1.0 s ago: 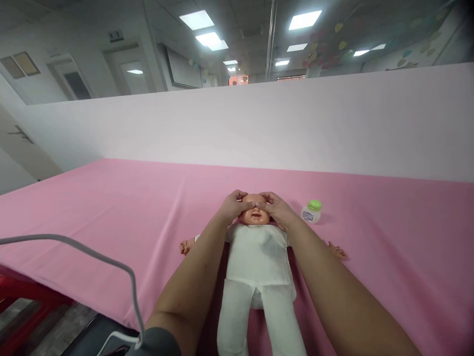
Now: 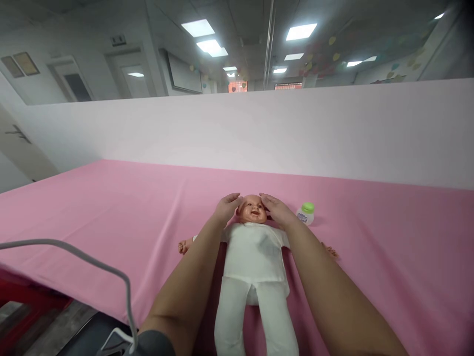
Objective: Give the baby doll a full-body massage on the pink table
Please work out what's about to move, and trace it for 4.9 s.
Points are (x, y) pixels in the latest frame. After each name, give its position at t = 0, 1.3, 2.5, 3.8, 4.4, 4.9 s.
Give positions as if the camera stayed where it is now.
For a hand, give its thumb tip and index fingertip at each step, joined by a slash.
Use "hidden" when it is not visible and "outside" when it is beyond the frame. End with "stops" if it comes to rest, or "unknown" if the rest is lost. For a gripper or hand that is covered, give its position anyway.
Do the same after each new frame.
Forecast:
left hand: (244, 198)/(241, 194) (250, 220)/(244, 199) stops
right hand: (261, 196)/(257, 194) (260, 220)/(259, 199) (260, 216)/(259, 199) (259, 217)/(259, 201) stops

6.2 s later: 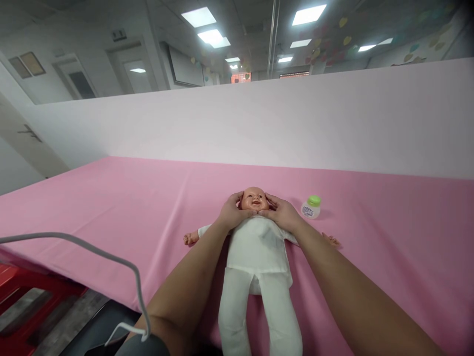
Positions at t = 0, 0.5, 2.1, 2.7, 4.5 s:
left hand: (256, 213)/(244, 193) (251, 208)/(245, 193) (256, 212)/(244, 192) (252, 210)/(244, 192) (296, 190)/(314, 202)
right hand: (258, 212)/(261, 193) (263, 207)/(262, 194) (255, 214)/(261, 192) (260, 212)/(259, 196) (317, 210)/(307, 190)

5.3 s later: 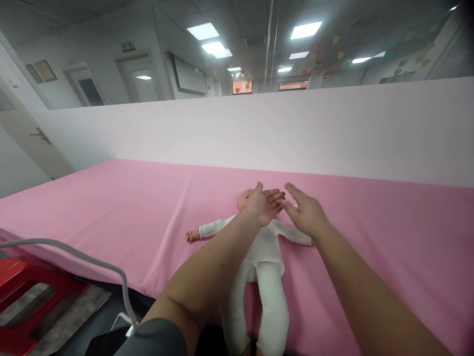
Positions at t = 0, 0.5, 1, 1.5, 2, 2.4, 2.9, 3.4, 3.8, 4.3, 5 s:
left hand: (261, 182)/(281, 189) (233, 197)/(254, 195) (240, 208)/(264, 205) (241, 211)/(262, 211) (224, 211)/(246, 210) (229, 242)/(245, 242) (244, 292)/(261, 268) (244, 272)/(257, 251) (241, 288)/(255, 260) (253, 276)/(264, 250) (242, 243)/(239, 219)
right hand: (284, 203)/(286, 185) (240, 230)/(247, 202) (230, 256)/(243, 213) (224, 281)/(240, 226) (215, 308)/(229, 246) (247, 279)/(254, 238) (269, 289)/(252, 264) (263, 264)/(253, 234) (273, 242)/(274, 223) (267, 269)/(266, 234) (268, 267)/(262, 236)

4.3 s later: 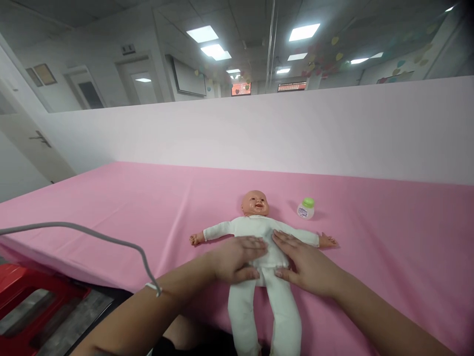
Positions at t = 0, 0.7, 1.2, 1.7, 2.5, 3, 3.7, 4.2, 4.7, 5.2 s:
left hand: (262, 280)/(271, 253) (248, 246)/(244, 221) unknown
right hand: (275, 272)/(272, 236) (277, 270)/(268, 238) (270, 291)/(255, 246) (277, 243)/(278, 223) (274, 261)/(274, 232) (281, 259)/(273, 235) (265, 253)/(258, 225) (279, 246)/(278, 222) (275, 254)/(276, 228) (276, 253)/(275, 228)

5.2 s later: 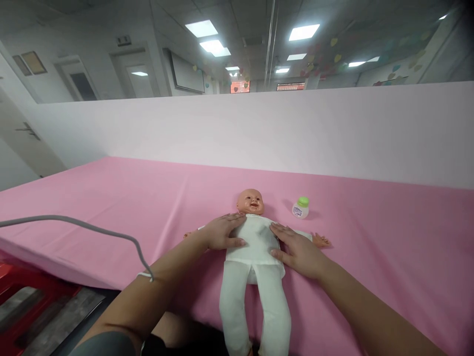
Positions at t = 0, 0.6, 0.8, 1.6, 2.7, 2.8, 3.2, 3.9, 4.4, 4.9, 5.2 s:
left hand: (246, 246)/(248, 216) (241, 248)/(240, 216) (242, 248)/(239, 216) (224, 232)/(222, 218) (200, 221)/(196, 217) (199, 220)/(196, 217) (200, 220)/(197, 216) (196, 221)/(197, 216) (197, 217)/(197, 217) (197, 222)/(197, 217) (199, 218)/(197, 219)
right hand: (269, 251)/(270, 226) (256, 303)/(239, 261) (255, 271)/(247, 233) (291, 236)/(293, 215) (314, 229)/(316, 226) (317, 228)/(316, 226) (312, 236)/(310, 230) (318, 229)/(315, 225) (318, 225)/(312, 229) (317, 229)/(312, 226) (317, 226)/(312, 230)

